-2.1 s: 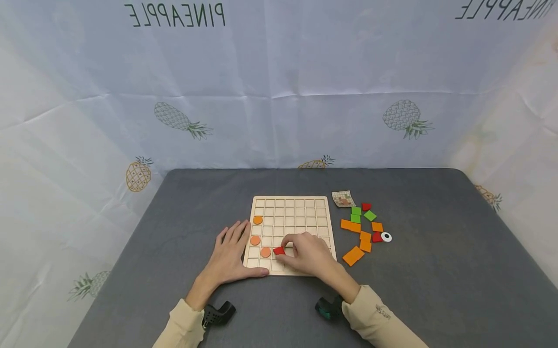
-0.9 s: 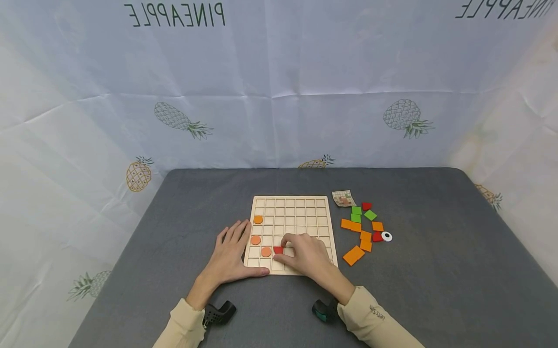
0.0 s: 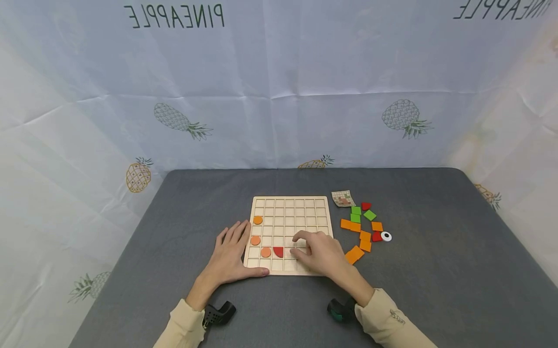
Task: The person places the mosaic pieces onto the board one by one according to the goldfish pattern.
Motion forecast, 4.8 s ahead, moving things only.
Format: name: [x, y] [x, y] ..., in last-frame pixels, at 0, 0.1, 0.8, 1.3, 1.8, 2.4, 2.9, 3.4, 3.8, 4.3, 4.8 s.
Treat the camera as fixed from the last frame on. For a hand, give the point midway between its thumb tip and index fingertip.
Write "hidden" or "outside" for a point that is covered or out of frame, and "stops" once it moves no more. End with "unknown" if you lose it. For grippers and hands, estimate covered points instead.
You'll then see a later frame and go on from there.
round white eye tile: [386, 236] [386, 236] [386, 236] [386, 236] [386, 236] [387, 234] [377, 227] [350, 222] [325, 225] [294, 234] [282, 239]
right hand: [292, 249] [299, 248] [355, 238] [384, 239] [388, 241] [389, 238] [378, 231] [350, 226] [325, 229] [292, 238] [279, 243]

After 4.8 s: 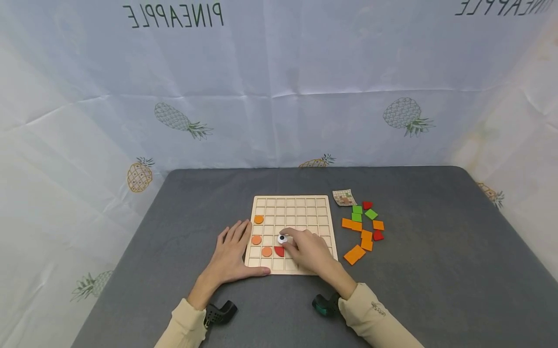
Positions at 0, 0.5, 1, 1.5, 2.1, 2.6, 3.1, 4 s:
right hand: [280, 242] [277, 243] [277, 244] [278, 244] [277, 243] [290, 238] [322, 237] [369, 235]

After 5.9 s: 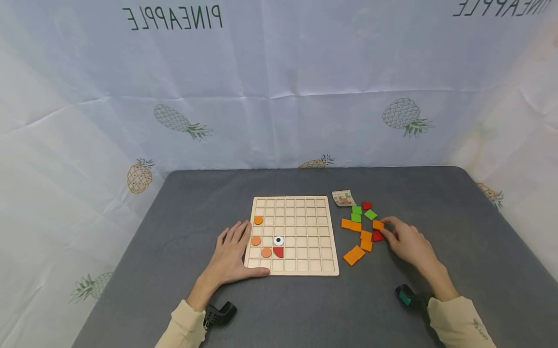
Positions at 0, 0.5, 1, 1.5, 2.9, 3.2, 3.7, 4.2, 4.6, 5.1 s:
orange square tile: [378, 224] [361, 222] [341, 220] [322, 221] [283, 229] stops
right hand: [383, 229] [366, 227] [345, 223] [325, 225] [283, 232] stops

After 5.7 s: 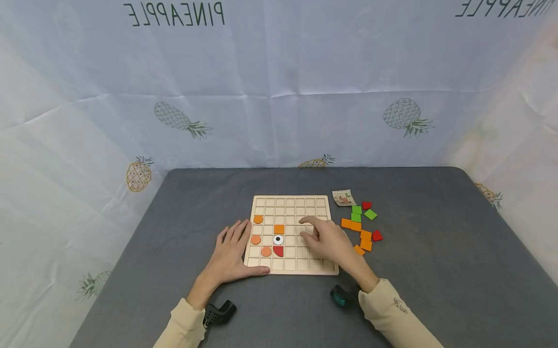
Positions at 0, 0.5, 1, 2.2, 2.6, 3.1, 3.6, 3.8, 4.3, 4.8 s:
red quarter-circle tile: [377, 236] [377, 236] [377, 236] [375, 237] [377, 235] [366, 229] [344, 221] [332, 219] [296, 217] [282, 217]
right hand: [299, 231] [336, 231] [373, 237] [378, 241] [380, 240] [369, 234] [346, 225] [335, 223] [298, 221] [281, 222]

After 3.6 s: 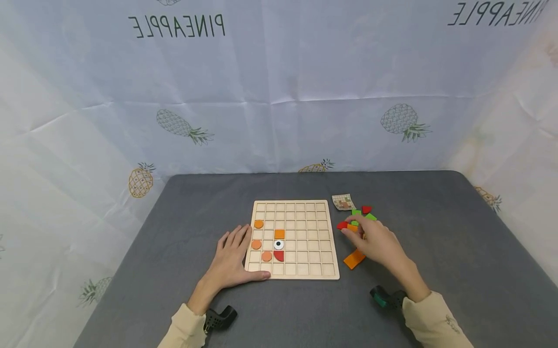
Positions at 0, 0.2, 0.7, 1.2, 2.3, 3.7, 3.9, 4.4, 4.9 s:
red quarter-circle tile: [344, 225] [332, 223] [296, 221] [282, 222] stops
right hand: [346, 229] [334, 227] [298, 225] [281, 227] [279, 226] [288, 227] [297, 226] [328, 226] [346, 225]

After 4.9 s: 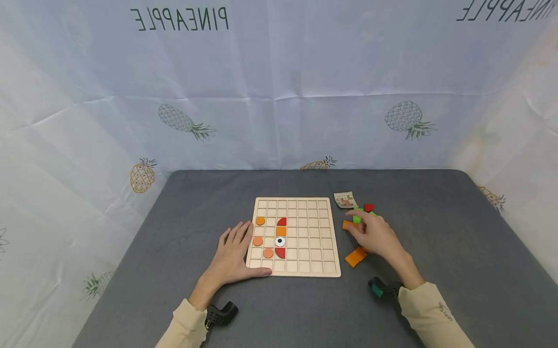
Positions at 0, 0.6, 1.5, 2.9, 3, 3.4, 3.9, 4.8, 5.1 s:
orange square tile: [347, 225] [348, 225] [347, 225] [334, 224] [332, 224] [322, 225] [309, 227] [295, 229] [294, 230]
right hand: [348, 223] [352, 228] [351, 229] [337, 228] [334, 228] [324, 230] [310, 232] [295, 233] [294, 234]

